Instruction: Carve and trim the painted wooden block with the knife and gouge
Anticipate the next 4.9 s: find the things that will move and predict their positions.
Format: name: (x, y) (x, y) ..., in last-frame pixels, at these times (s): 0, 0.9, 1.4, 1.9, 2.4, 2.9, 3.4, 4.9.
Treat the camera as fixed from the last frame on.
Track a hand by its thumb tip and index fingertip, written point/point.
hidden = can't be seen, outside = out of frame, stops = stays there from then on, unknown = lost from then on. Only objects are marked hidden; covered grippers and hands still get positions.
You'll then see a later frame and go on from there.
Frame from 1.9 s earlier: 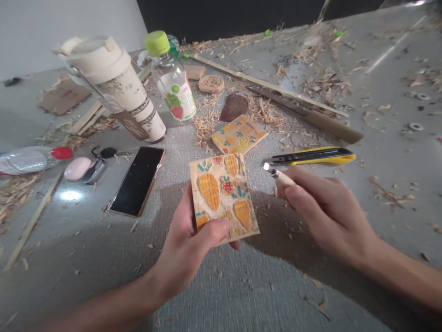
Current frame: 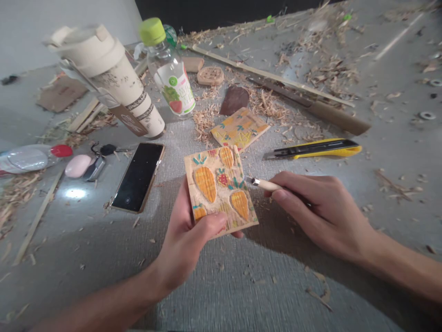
carrot-patterned painted wooden block: (220, 192) (220, 190) (213, 182) (205, 177) (209, 176) (215, 178) (214, 176) (226, 184)
small wooden-handled gouge: (275, 188) (275, 170) (276, 177) stops
yellow and black utility knife: (315, 149) (315, 149) (306, 152) (320, 151) (264, 213) (261, 210) (258, 208) (264, 204)
left hand: (232, 208)/(218, 182) (231, 206)/(216, 172) (226, 199)/(179, 152) (212, 196)/(206, 165) (244, 212)/(209, 158) (241, 206)/(220, 161) (240, 201)/(204, 150) (243, 202)/(233, 164)
right hand: (269, 187)/(274, 205) (276, 175)/(269, 170) (298, 157)/(289, 148) (299, 156)/(309, 142) (253, 213)/(245, 195) (256, 216)/(246, 185) (254, 210)/(248, 179) (259, 205)/(261, 209)

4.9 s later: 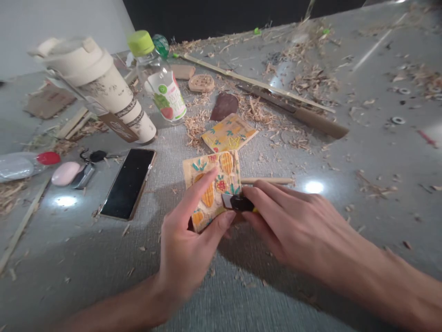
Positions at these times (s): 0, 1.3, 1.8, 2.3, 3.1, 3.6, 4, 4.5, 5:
carrot-patterned painted wooden block: (213, 189) (219, 195) (217, 193) (218, 194) (218, 197) (222, 199) (218, 199) (221, 198) (222, 201)
yellow and black utility knife: (253, 207) (258, 217) (259, 213) (256, 214) (254, 215) (254, 214) (249, 215) (251, 212) (252, 213)
left hand: (231, 206)/(220, 169) (237, 216)/(225, 182) (236, 213)/(225, 183) (239, 212)/(228, 187) (233, 212)/(223, 188) (239, 214)/(198, 164) (234, 213)/(194, 168) (235, 215)/(201, 164) (238, 220)/(206, 166)
right hand: (245, 208)/(249, 212) (249, 219)/(259, 227) (249, 216)/(248, 212) (247, 215)/(248, 208) (247, 215)/(251, 218) (248, 212)/(257, 220) (243, 214)/(251, 223) (247, 210)/(255, 218) (246, 210)/(254, 216)

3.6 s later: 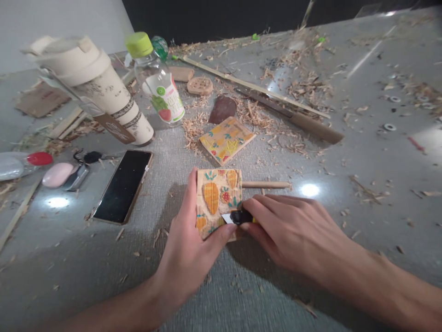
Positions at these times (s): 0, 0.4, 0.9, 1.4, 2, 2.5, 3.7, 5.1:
yellow and black utility knife: (251, 219) (246, 219) (248, 217) (250, 218) (251, 222) (244, 219) (243, 216) (247, 211)
left hand: (236, 218)/(195, 167) (231, 217)/(191, 171) (232, 220)/(198, 167) (235, 225)/(204, 169) (233, 221)/(202, 168) (229, 216)/(194, 170) (226, 211)/(190, 170) (231, 213)/(191, 166)
right hand: (246, 216)/(254, 224) (240, 218)/(248, 227) (244, 215)/(252, 222) (243, 215)/(251, 220) (244, 220)/(254, 225) (237, 218)/(245, 226) (234, 216)/(243, 225) (241, 206)/(247, 211)

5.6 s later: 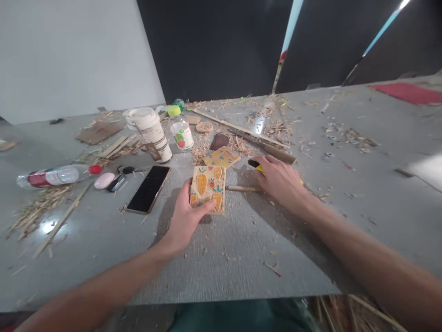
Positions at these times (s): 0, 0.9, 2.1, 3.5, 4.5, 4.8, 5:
carrot-patterned painted wooden block: (208, 189) (206, 196) (204, 197) (203, 247) stops
small wooden-handled gouge: (242, 188) (242, 181) (233, 217) (232, 210) (230, 249) stops
yellow and black utility knife: (260, 168) (269, 169) stops
left hand: (216, 197)/(205, 181) (208, 197)/(203, 179) (208, 198)/(201, 179) (203, 248)/(177, 222) (209, 248)/(186, 232) stops
right hand: (250, 175)/(254, 163) (233, 187)/(231, 174) (230, 210)/(212, 199) (235, 208)/(237, 217) (233, 250)/(229, 252) stops

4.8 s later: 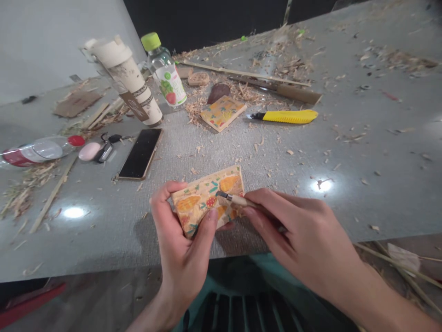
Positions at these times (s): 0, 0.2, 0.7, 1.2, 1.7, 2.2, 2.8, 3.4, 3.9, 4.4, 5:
carrot-patterned painted wooden block: (209, 201) (208, 202) (209, 204) (208, 193) (223, 174) stops
small wooden-handled gouge: (244, 202) (244, 202) (242, 208) (243, 187) (260, 107) (226, 124) (224, 127) (223, 128) (224, 129) (222, 136) (216, 132)
left hand: (218, 208)/(185, 190) (216, 205)/(185, 190) (221, 209)/(187, 198) (218, 192)/(193, 168) (216, 169)/(205, 144) (210, 195)/(206, 153) (211, 194)/(204, 154) (211, 194)/(204, 153) (215, 189)/(204, 151) (225, 147)/(220, 158) (224, 144)/(216, 156)
right hand: (248, 205)/(242, 207) (249, 205)/(241, 206) (258, 222)/(260, 239) (253, 195)/(262, 208) (242, 112)/(252, 111) (207, 125)/(228, 141) (209, 128)/(224, 143) (207, 132)/(221, 142) (208, 134)/(222, 144) (206, 143)/(229, 144) (281, 101)/(285, 92)

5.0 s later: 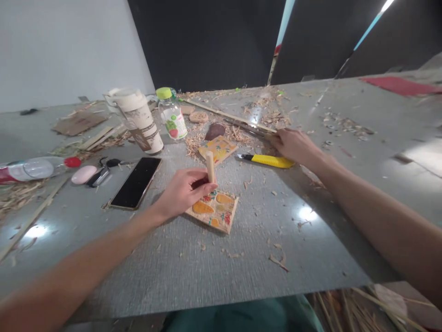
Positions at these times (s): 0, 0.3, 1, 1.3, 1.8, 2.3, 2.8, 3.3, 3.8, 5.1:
carrot-patterned painted wooden block: (213, 208) (213, 208) (213, 208) (213, 208) (213, 208) (213, 208) (213, 208) (213, 208) (213, 208) (231, 225)
small wooden-handled gouge: (211, 172) (211, 174) (212, 174) (214, 174) (215, 172) (214, 172) (214, 173) (213, 173) (213, 170) (241, 206)
long metal file with wooden handle: (259, 134) (259, 134) (260, 136) (280, 100) (278, 162) (290, 154) (284, 143) (289, 136) (255, 137) (255, 137)
right hand: (266, 144)/(270, 137) (267, 142)/(269, 135) (267, 143)/(270, 136) (292, 118)/(297, 117) (321, 180)/(344, 185) (334, 187)/(346, 189) (336, 179)/(350, 188) (295, 155)/(302, 145) (241, 140)/(234, 122) (255, 199)/(269, 198)

